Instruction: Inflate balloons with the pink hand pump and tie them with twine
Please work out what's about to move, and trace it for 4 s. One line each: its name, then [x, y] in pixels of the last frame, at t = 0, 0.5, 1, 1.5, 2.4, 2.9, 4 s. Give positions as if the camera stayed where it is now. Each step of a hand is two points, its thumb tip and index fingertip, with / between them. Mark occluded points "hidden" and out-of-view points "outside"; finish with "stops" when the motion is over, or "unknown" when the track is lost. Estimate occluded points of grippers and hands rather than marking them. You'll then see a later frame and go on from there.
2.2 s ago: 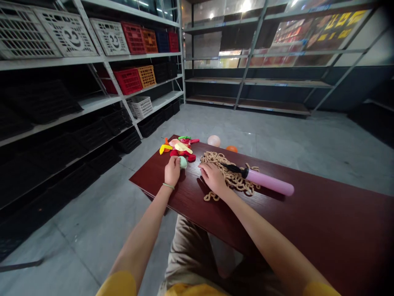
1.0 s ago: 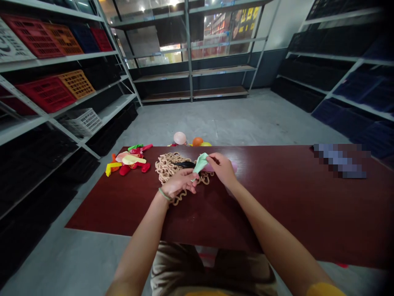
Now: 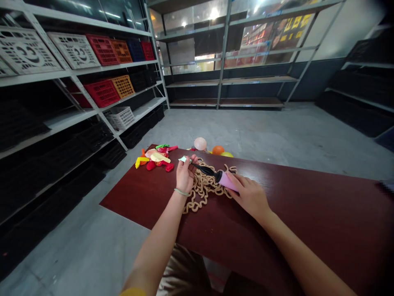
pale mint balloon: [183, 159] [185, 159] [188, 161] [193, 162] [162, 110] [190, 137] hidden
left hand: [189, 158]/[188, 158] [192, 158]/[191, 159] [197, 161]/[194, 159] [201, 163]/[203, 160] [179, 113]/[184, 122] [210, 143]/[212, 152] unknown
right hand: [231, 187]/[227, 172] [230, 187]/[227, 171] [229, 186]/[227, 171] [227, 186]/[227, 170] [231, 184]/[234, 173] [233, 185]/[236, 174] [234, 182]/[238, 172]

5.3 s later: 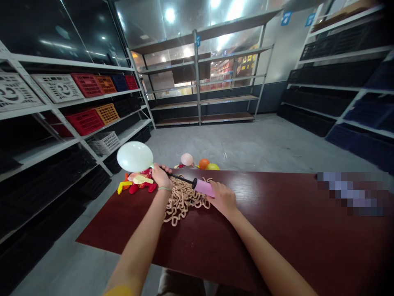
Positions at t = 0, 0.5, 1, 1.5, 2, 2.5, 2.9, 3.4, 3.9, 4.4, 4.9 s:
pale mint balloon: [135, 157] [132, 165] [153, 167] [144, 153] [128, 148] [156, 149] [133, 143] [130, 148] [160, 146] [156, 158] [131, 146]
left hand: [160, 161]/[161, 167] [155, 162]/[155, 168] [179, 169]/[183, 176] [170, 158]/[173, 165] [156, 152]/[157, 159] [174, 159]/[178, 167] [165, 149]/[169, 157] [160, 150]/[163, 158] [183, 158]/[186, 167] [179, 160]/[180, 167] [163, 150]/[167, 156]

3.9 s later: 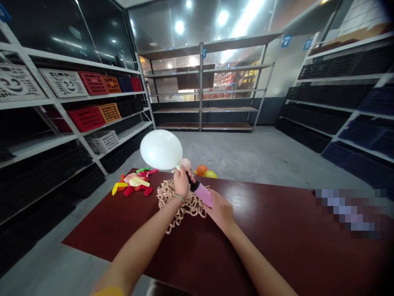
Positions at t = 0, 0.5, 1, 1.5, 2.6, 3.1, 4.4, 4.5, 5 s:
pale mint balloon: [161, 150] [156, 161] [133, 147] [146, 148] [165, 144] [128, 146] [121, 163] [121, 165] [152, 156]
pink hand pump: [203, 193] [202, 193] [199, 193] [200, 193] [206, 190] [201, 192] [201, 192] [200, 192] [193, 205]
left hand: [183, 163]/[186, 172] [179, 164]/[180, 172] [164, 153]/[167, 160] [172, 154]/[176, 162] [185, 157]/[188, 166] [163, 149]/[166, 157] unknown
right hand: [207, 201]/[209, 191] [207, 201]/[209, 190] [205, 201]/[207, 191] [205, 202]/[206, 191] [209, 199]/[211, 189] [206, 201]/[207, 190] [204, 201]/[206, 187] [205, 201]/[205, 188] [199, 212]/[197, 198]

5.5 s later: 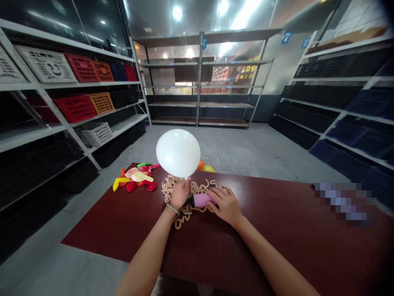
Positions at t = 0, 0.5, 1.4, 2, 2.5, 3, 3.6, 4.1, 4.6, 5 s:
pale mint balloon: [178, 153] [204, 157] [216, 159] [209, 158] [202, 166] [204, 166] [213, 169] [202, 165] [195, 160] [184, 160]
short piece of twine: hidden hidden hidden hidden [192, 207] [202, 180] [183, 169] [186, 174] stops
left hand: [190, 178]/[191, 190] [195, 186]/[194, 191] [192, 178]/[193, 188] [189, 181]/[188, 182] [188, 180]/[188, 183] [190, 179]/[190, 182] [189, 180]/[190, 179] [185, 176]/[186, 177] [181, 174]/[181, 174] [182, 174]/[182, 175]
right hand: [209, 201]/[207, 191] [206, 189]/[191, 186] [204, 176]/[195, 176] [197, 194]/[183, 190] [193, 203]/[191, 207] [203, 179]/[205, 177] [187, 166]/[186, 168] [191, 168]/[188, 171] [192, 178]/[190, 177] [192, 174]/[190, 174]

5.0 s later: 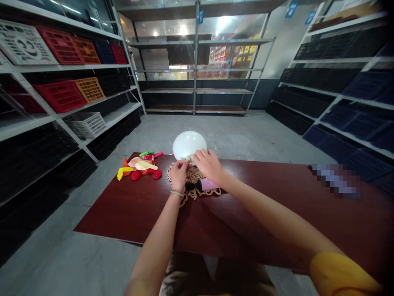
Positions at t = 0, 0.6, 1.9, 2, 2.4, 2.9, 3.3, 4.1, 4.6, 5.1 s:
pale mint balloon: [190, 146] [194, 148] [199, 153] [201, 153] [210, 155] [201, 150] [201, 150] [206, 151] [206, 153] [198, 148]
short piece of twine: [190, 163] [192, 164] [200, 163] [201, 164] [195, 166] [193, 168] [198, 172] [202, 177] [203, 179] [200, 175]
left hand: [188, 160]/[188, 162] [187, 161]/[186, 163] [201, 166]/[201, 169] [202, 167]/[202, 170] [199, 168]/[198, 176] [198, 163]/[201, 167] [204, 168]/[202, 168] [208, 173]/[204, 174] [206, 175]/[204, 176] [202, 172]/[202, 171]
right hand: [198, 160]/[196, 161] [197, 170]/[198, 173] [202, 152]/[203, 158] [200, 153]/[205, 160] [189, 159]/[200, 167] [210, 160]/[206, 161] [213, 167]/[212, 167] [210, 172]/[204, 169] [209, 174]/[209, 176] [208, 172]/[207, 173]

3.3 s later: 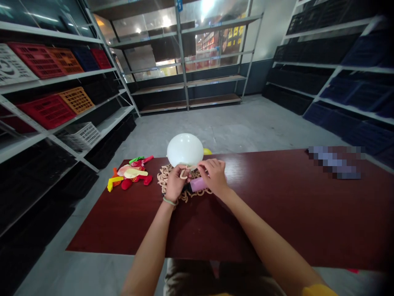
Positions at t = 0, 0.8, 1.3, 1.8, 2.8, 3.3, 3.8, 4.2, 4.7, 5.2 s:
pale mint balloon: [185, 150] [190, 151] [191, 152] [182, 149] [191, 152] [193, 150] [192, 151] [197, 151] [198, 149] [205, 114]
short piece of twine: [185, 174] [189, 178] [191, 181] [187, 177] [189, 176] [190, 172] [190, 174] [190, 174] [188, 160] [200, 136]
left hand: [190, 169]/[189, 169] [194, 174]/[192, 175] [194, 176]/[192, 177] [189, 173]/[189, 173] [190, 174]/[193, 172] [186, 170]/[187, 170] [188, 172]/[189, 171] [186, 170]/[186, 170] [186, 159]/[185, 160] [192, 146]/[187, 139]
right hand: [200, 166]/[199, 167] [197, 173]/[191, 170] [196, 175]/[197, 176] [194, 172]/[195, 174] [194, 174]/[197, 177] [201, 168]/[201, 173] [197, 173]/[199, 174] [198, 173]/[199, 175] stops

